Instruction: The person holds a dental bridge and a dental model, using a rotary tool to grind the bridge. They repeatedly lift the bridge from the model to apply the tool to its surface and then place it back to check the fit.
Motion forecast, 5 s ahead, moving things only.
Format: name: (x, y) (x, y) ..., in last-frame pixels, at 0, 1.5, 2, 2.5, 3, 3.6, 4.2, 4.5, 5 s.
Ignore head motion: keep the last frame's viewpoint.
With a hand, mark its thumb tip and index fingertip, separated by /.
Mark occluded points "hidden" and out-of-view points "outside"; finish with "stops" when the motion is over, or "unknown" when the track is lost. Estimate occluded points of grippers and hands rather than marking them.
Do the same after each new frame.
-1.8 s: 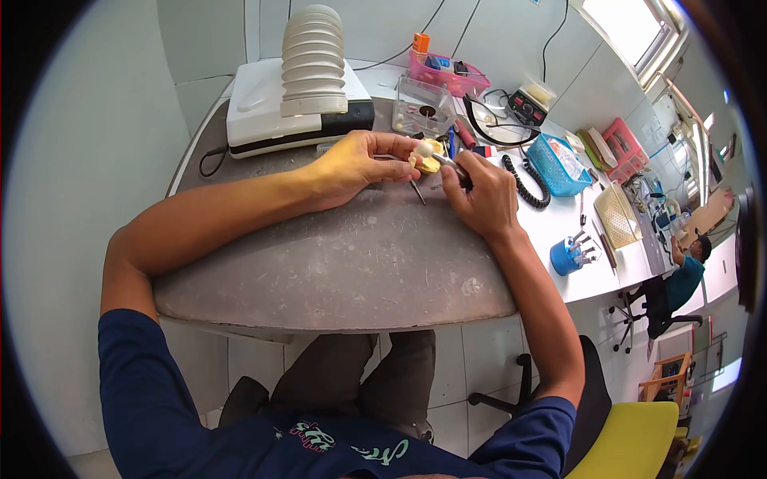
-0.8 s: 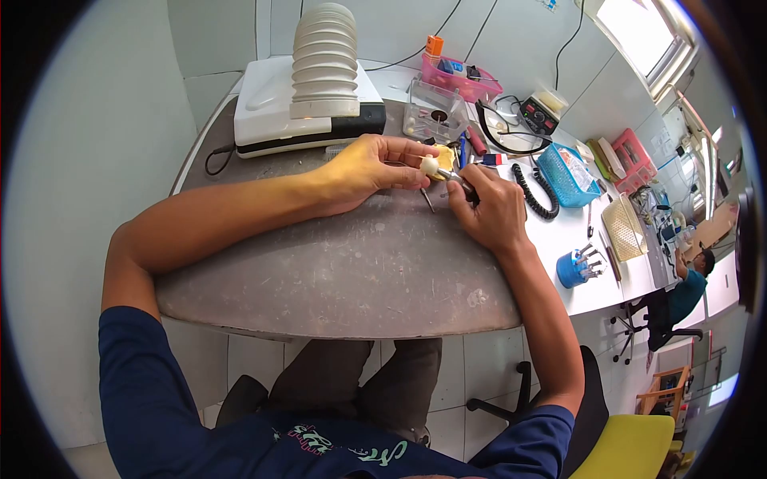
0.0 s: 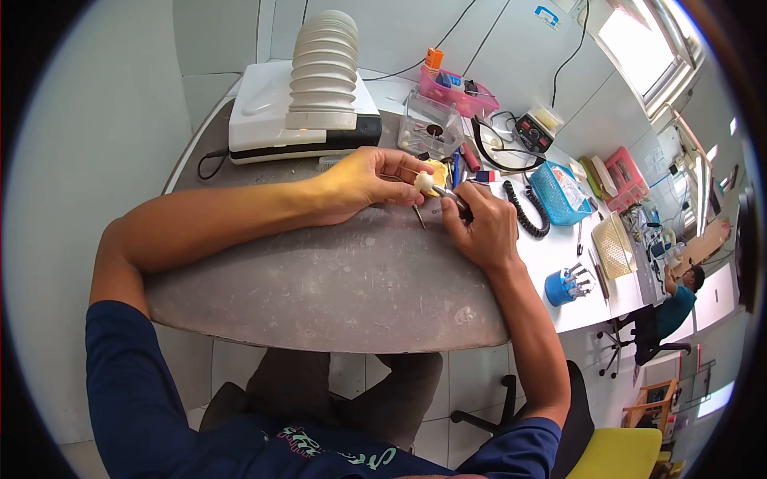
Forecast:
left hand: (417, 193)/(433, 171) (416, 199)/(430, 174) (415, 199)/(429, 174) (418, 201)/(424, 177) (417, 203)/(425, 179) (417, 197)/(427, 172) (413, 178)/(424, 175) stops

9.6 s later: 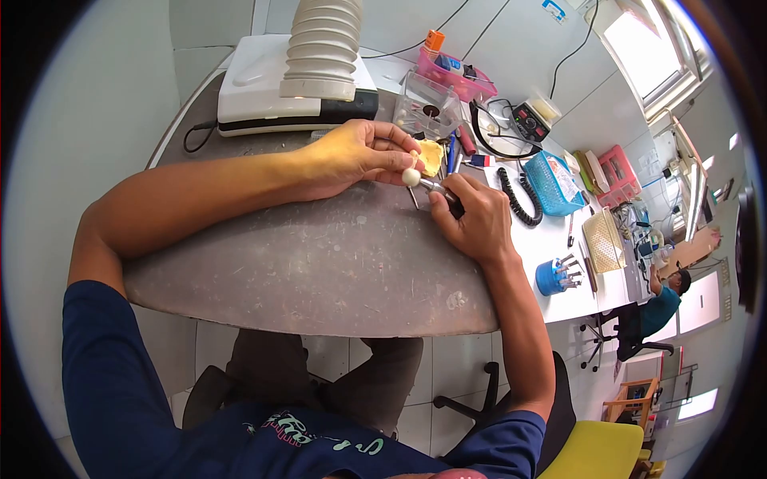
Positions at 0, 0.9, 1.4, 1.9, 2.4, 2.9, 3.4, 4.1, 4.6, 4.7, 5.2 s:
small ivory dental bridge: (415, 159) (413, 158) (412, 159) (413, 159) (413, 158) (413, 158) (415, 159) (419, 162) (418, 165) (411, 175) (412, 170)

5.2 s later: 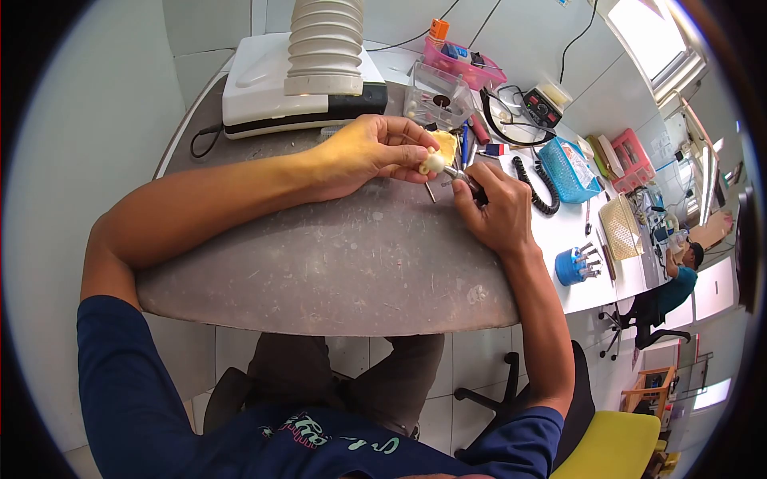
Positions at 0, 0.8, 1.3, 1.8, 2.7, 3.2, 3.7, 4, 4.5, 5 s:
left hand: (430, 149)/(438, 147) (430, 150)/(437, 148) (430, 154)/(438, 149) (433, 166)/(438, 161) (430, 173)/(435, 158) (432, 171)/(435, 157) stops

